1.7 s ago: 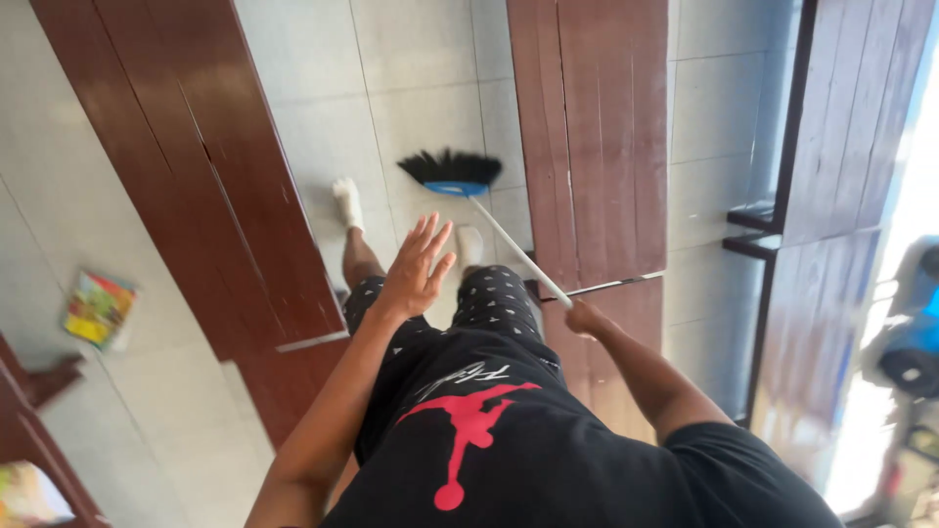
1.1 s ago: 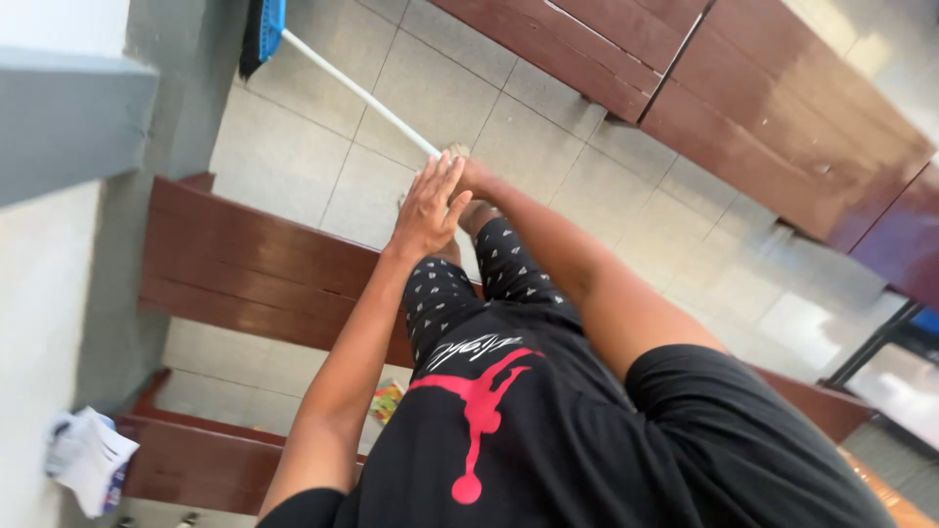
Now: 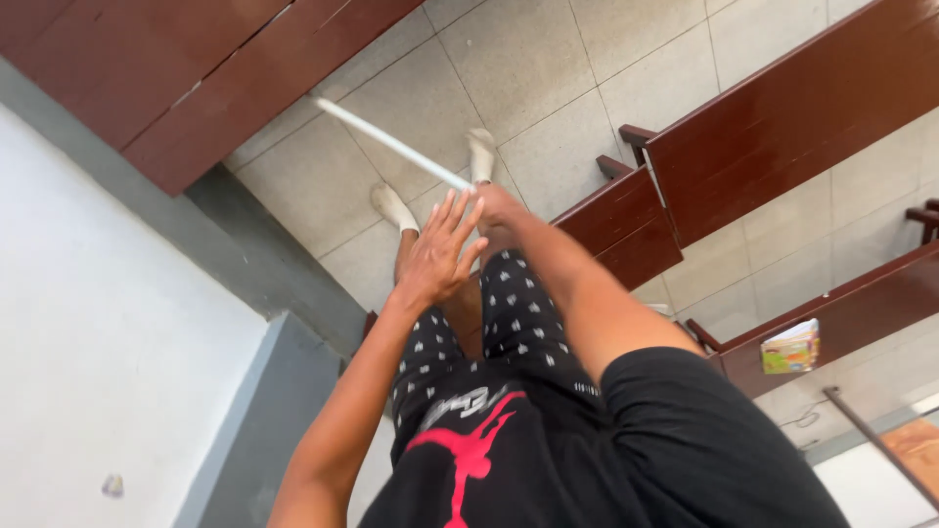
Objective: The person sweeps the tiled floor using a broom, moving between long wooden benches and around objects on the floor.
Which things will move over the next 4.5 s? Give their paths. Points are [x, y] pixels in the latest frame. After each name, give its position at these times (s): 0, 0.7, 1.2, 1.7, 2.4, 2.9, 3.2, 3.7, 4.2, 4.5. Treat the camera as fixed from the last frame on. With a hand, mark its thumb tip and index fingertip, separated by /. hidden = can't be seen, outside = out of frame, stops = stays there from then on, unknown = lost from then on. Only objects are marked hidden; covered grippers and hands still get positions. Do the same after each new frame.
broom with white handle and blue head: [379, 135] [434, 81] [581, 109] [419, 193] [771, 61] [667, 109] [620, 146] [490, 284] [594, 128] [607, 199]
left hand: [482, 243]/[479, 199] [506, 175]/[506, 143] [547, 236]/[552, 200] [550, 254]/[550, 217] [701, 248]/[719, 200] [677, 170]/[705, 136] [604, 206]/[634, 191] [562, 285]/[588, 277] [572, 195]/[606, 171] [570, 246]/[605, 220]
right hand: [463, 200]/[468, 197] [476, 122]/[480, 127] [662, 233]/[668, 239] [517, 219]/[521, 213] [778, 143]/[786, 143] [615, 245]/[612, 255] [516, 254]/[508, 261] [448, 300]/[439, 303] [535, 126]/[530, 121] [521, 229]/[523, 225]

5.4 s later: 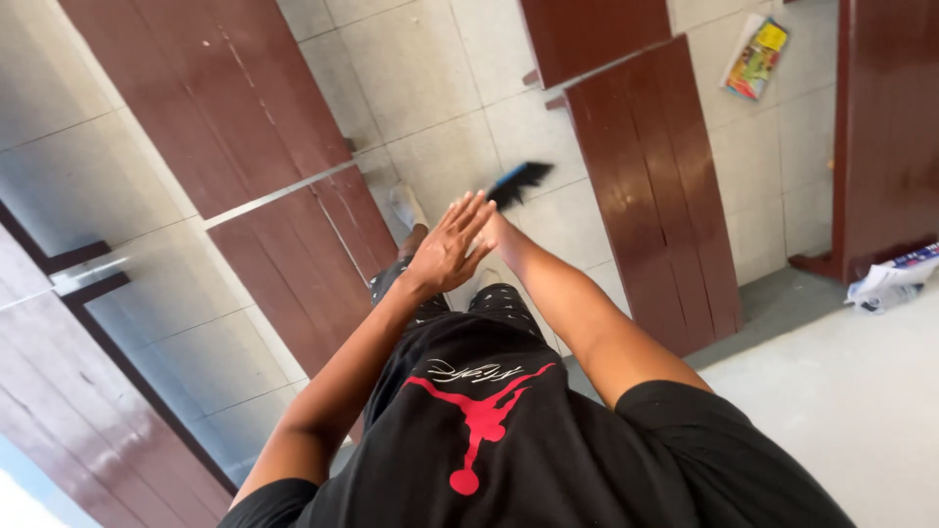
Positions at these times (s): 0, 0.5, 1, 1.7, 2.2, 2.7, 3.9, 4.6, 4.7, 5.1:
broom with white handle and blue head: [511, 188] [383, 21] [513, 146] outside outside outside outside outside outside outside
left hand: [492, 244]/[489, 202] [425, 159]/[427, 120] [470, 153]/[472, 115] outside outside outside outside outside outside outside
right hand: [452, 214]/[454, 215] [421, 114]/[428, 111] [560, 227]/[560, 229] [391, 45]/[391, 49] outside outside outside outside outside outside

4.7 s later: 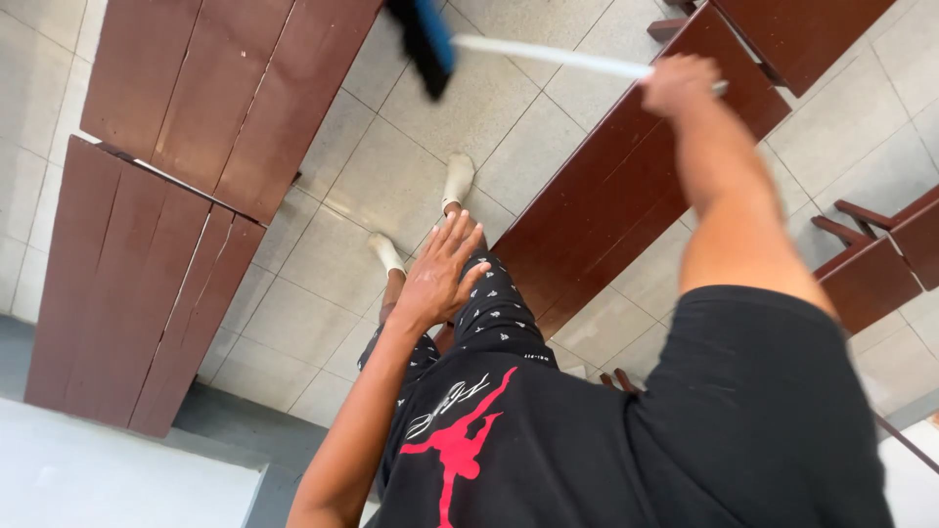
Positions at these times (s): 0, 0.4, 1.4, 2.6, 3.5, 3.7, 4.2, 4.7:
broom with white handle and blue head: [521, 50] [582, 20] [589, 15] [451, 240] [482, 224] [497, 225] outside outside
left hand: [485, 265]/[478, 225] [542, 270]/[546, 220] [518, 279]/[521, 232] [399, 258]/[435, 227] [451, 277]/[495, 248] [470, 245]/[513, 214] [603, 9]/outside outside
right hand: [647, 90]/[662, 88] [710, 73]/[731, 70] [707, 99]/[727, 69] [409, 220]/[414, 211] [443, 227]/[438, 223] [469, 187]/[467, 188] outside [599, 127]/[600, 114]

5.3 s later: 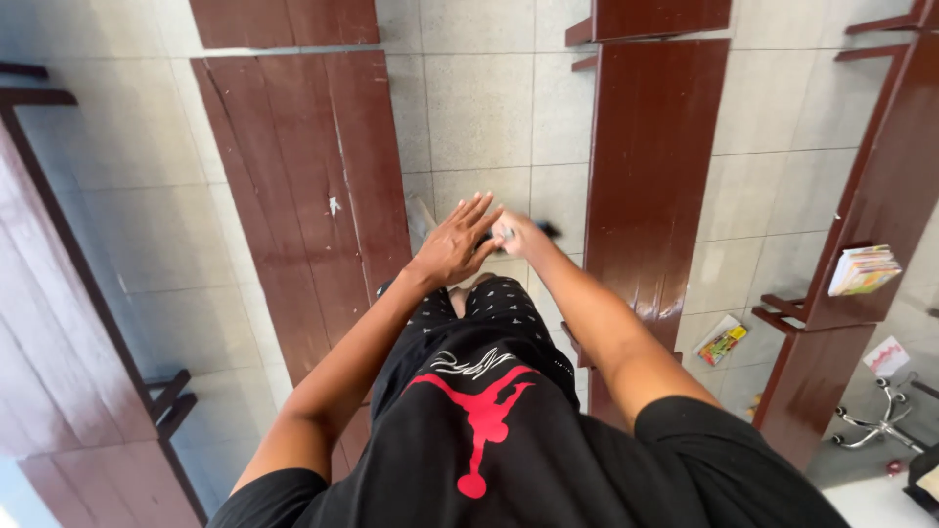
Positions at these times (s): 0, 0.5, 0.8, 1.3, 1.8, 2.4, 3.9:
broom with white handle and blue head: [537, 230] [482, 54] [544, 31] [521, 189] [458, 236] [541, 7] [573, 5]
left hand: [501, 242]/[502, 205] [502, 223]/[496, 182] [537, 219]/[518, 183] [632, 176]/[604, 149] [555, 163]/[535, 148] [580, 169]/[559, 150] [618, 307]/[589, 284]
right hand: [495, 213]/[497, 218] [489, 110]/[497, 108] [577, 95]/[572, 97] [631, 144]/[631, 139] [508, 199]/[509, 193] outside outside

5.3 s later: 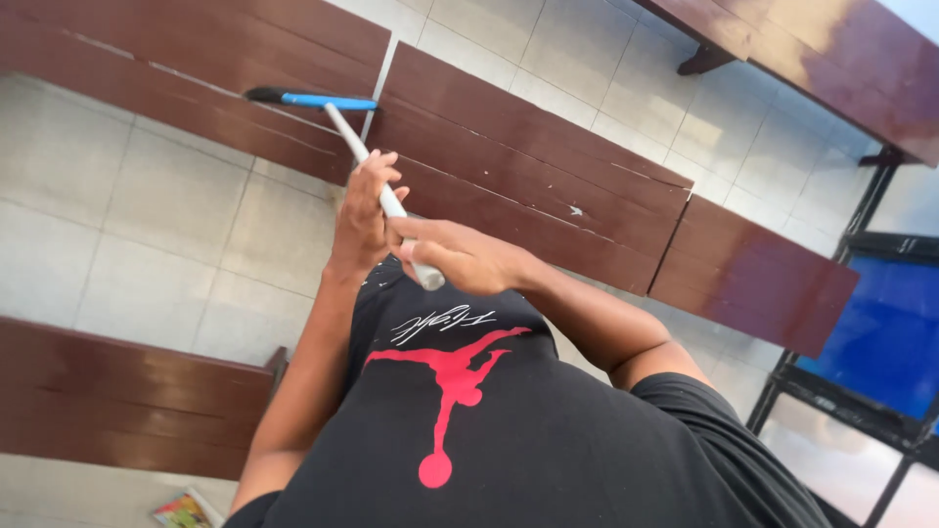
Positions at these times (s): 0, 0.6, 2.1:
broom with white handle and blue head: [354, 142] [338, 65] [510, 77]
left hand: [407, 191]/[398, 175] [403, 174]/[414, 153] [487, 162]/[514, 121]
right hand: [417, 250]/[410, 263] [420, 198]/[418, 158] [495, 199]/[495, 180]

